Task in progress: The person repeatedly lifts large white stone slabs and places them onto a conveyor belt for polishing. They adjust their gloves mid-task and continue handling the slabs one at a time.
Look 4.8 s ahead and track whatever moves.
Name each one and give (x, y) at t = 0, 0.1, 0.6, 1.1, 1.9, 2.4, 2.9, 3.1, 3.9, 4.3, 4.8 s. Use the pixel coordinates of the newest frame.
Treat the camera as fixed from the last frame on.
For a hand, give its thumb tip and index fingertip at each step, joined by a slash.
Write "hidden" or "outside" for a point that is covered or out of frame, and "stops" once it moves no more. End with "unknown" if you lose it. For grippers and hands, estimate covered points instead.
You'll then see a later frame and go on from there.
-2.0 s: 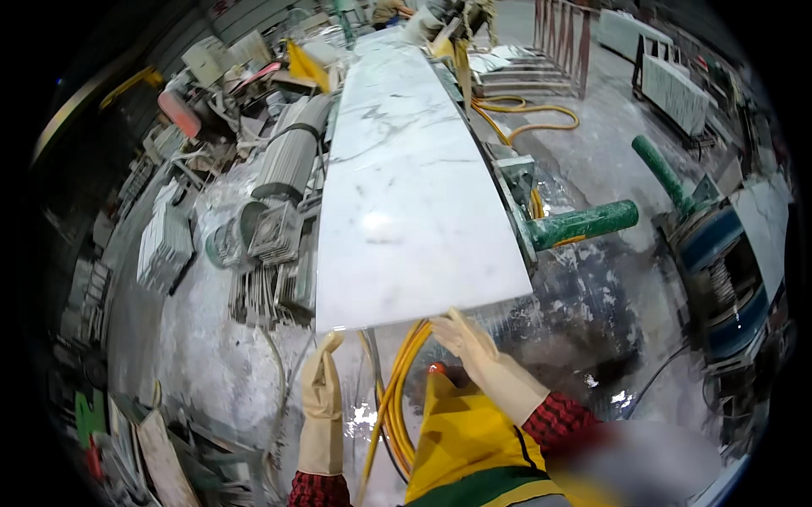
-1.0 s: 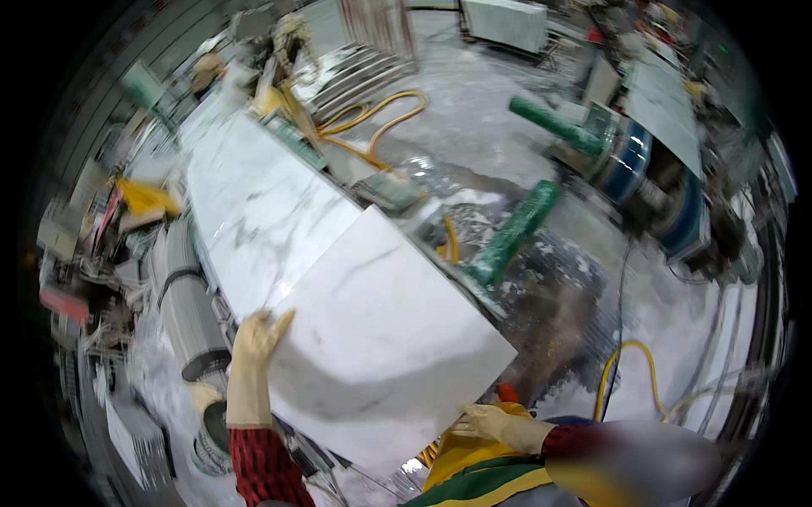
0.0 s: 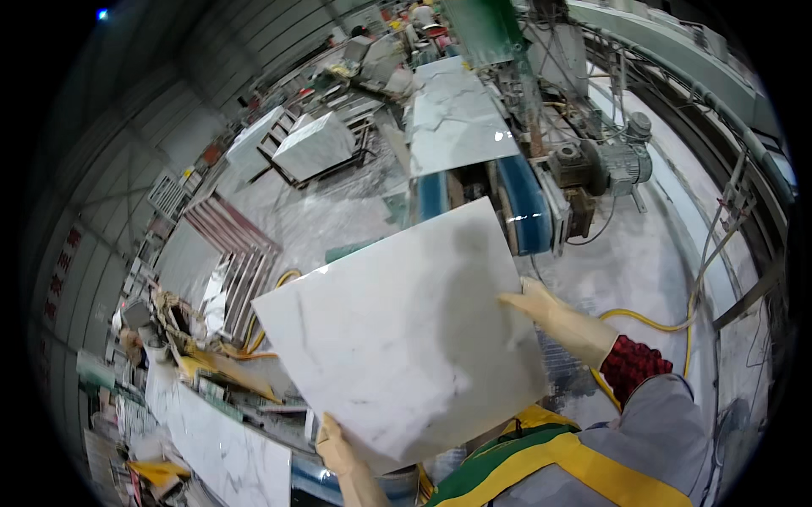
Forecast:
white marble slab with faint specks: (406, 332) (436, 312) (490, 265) (468, 216) (462, 193) (468, 191) (466, 182) (465, 179) (465, 181) (465, 185) (464, 177)
left hand: (324, 413)/(338, 410) (350, 386)/(359, 385) (406, 300)/(409, 316) (411, 254)/(415, 270) (412, 232)/(415, 248) (417, 232)/(415, 246) (429, 221)/(418, 208) (431, 219)/(420, 205) (446, 210)/(446, 197) (423, 243)/(423, 230) (422, 244)/(419, 231)
right hand: (498, 295)/(498, 289) (513, 272)/(517, 271) (547, 248)/(555, 253) (553, 236)/(554, 220) (550, 237)/(554, 250) (549, 232)/(553, 243) (543, 217)/(545, 235) (545, 236)/(558, 240) (498, 206)/(497, 184) (434, 254)/(427, 239) (494, 248)/(482, 237)

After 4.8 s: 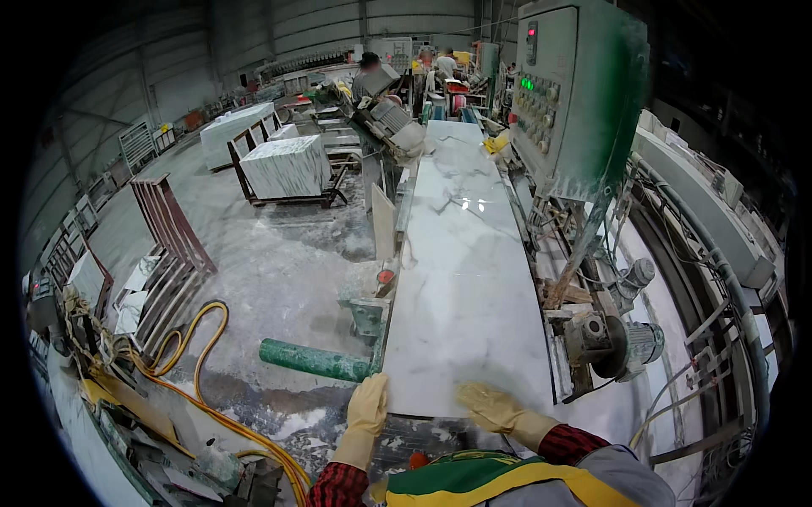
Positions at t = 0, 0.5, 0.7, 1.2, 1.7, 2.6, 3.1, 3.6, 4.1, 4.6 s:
white marble slab with faint specks: (467, 336) (500, 346) (507, 357) (424, 404) stops
left hand: (384, 393)/(386, 377) (352, 484)/(341, 470) outside outside outside unknown
right hand: (468, 413)/(458, 397) (533, 400)/(523, 391) (532, 400)/(523, 392) (525, 413)/(526, 398) outside outside outside outside outside outside

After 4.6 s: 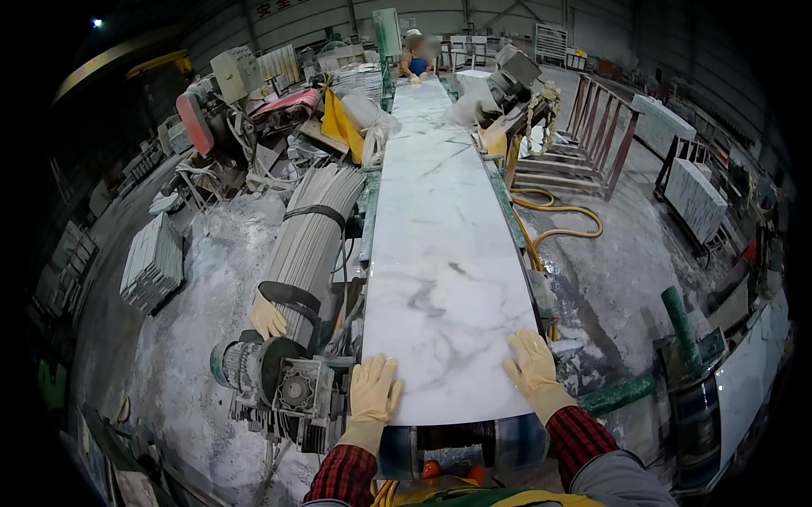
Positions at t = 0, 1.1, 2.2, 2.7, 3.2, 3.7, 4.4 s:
left hand: (400, 384)/(392, 363) (398, 392)/(392, 371) (398, 400)/(391, 380) (398, 404)/(392, 384) (398, 408)/(391, 387) (398, 411)/(391, 391) (398, 415)/(392, 395)
right hand: (510, 360)/(515, 339) (511, 368)/(515, 348) (512, 377)/(516, 356) (512, 379)/(518, 359) (512, 384)/(517, 363) (514, 386)/(519, 367) (515, 393)/(519, 372)

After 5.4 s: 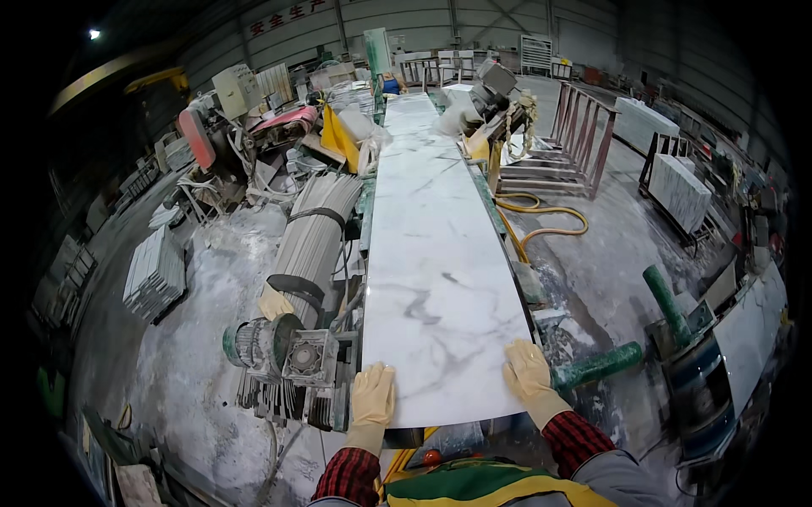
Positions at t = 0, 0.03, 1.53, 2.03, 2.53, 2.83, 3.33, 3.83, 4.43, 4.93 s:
white marble slab with bold grey veins: (441, 332) (441, 332) (441, 332) (441, 332) (441, 332) (441, 332) (441, 332) (441, 332) (441, 332) (463, 376)
left hand: (392, 385)/(391, 371) (392, 386)/(391, 371) (400, 372)/(396, 350) (393, 380)/(389, 359) (391, 374)/(386, 353) (398, 370)/(394, 350) (403, 381)/(400, 358) (391, 431)/(392, 409) (402, 349)/(397, 328) (408, 334)/(401, 316)
right hand: (508, 366)/(510, 350) (508, 367)/(510, 351) (503, 370)/(503, 350) (486, 305)/(489, 292) (501, 380)/(508, 358) (520, 424)/(535, 405) (521, 436)/(542, 420) (519, 442)/(538, 426) (518, 447)/(540, 429) (523, 452)/(541, 436)

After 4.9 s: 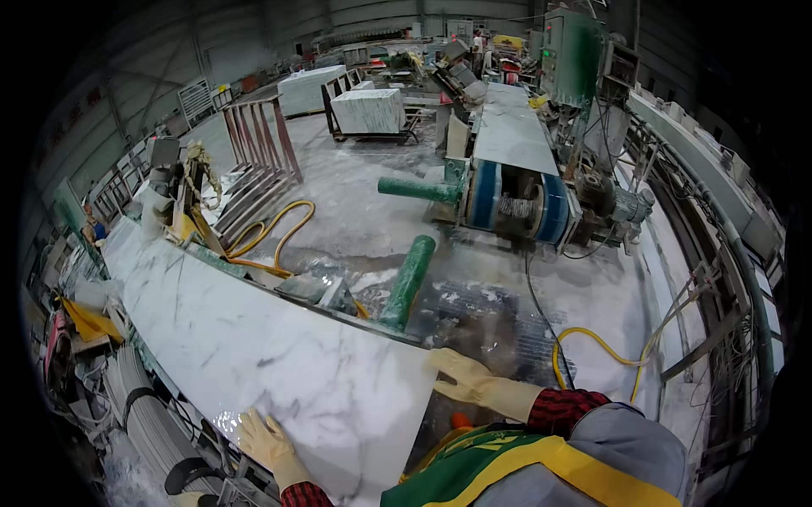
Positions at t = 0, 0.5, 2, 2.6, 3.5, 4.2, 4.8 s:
white marble slab with bold grey veins: (327, 399) (331, 408) (460, 242) (505, 243) (513, 210) stops
left hand: (268, 418)/(250, 411) (274, 423)/(254, 415) (386, 269)/(382, 288) (448, 228)/(442, 242) (463, 203)/(453, 212) (467, 196)/(458, 207) (465, 199)/(457, 207)
right hand: (435, 385)/(430, 364) (416, 412)/(431, 418) (543, 219)/(536, 225) (557, 231)/(558, 238) (562, 228)/(559, 240) stops

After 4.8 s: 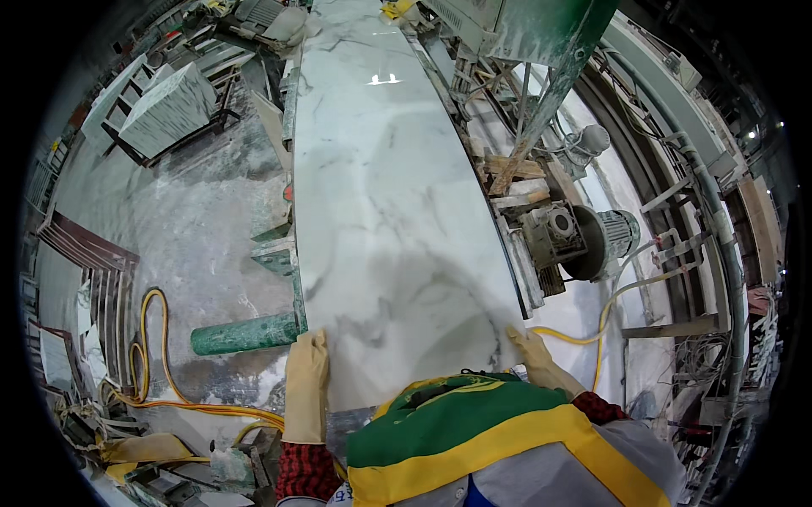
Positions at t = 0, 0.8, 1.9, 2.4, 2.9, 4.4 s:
white marble slab with bold grey veins: (409, 298) (408, 278) (404, 294) stops
left hand: (322, 335)/(316, 343) (322, 331)/(311, 342) (403, 342)/(398, 345) (310, 349)/(323, 348) (327, 356)/(340, 348) (371, 410)/(344, 380)
right hand: (508, 329)/(500, 333) (525, 303)/(528, 301) (390, 305)/(392, 317) (357, 421)/(347, 383) (363, 392)/(353, 387) (357, 407)/(344, 396)

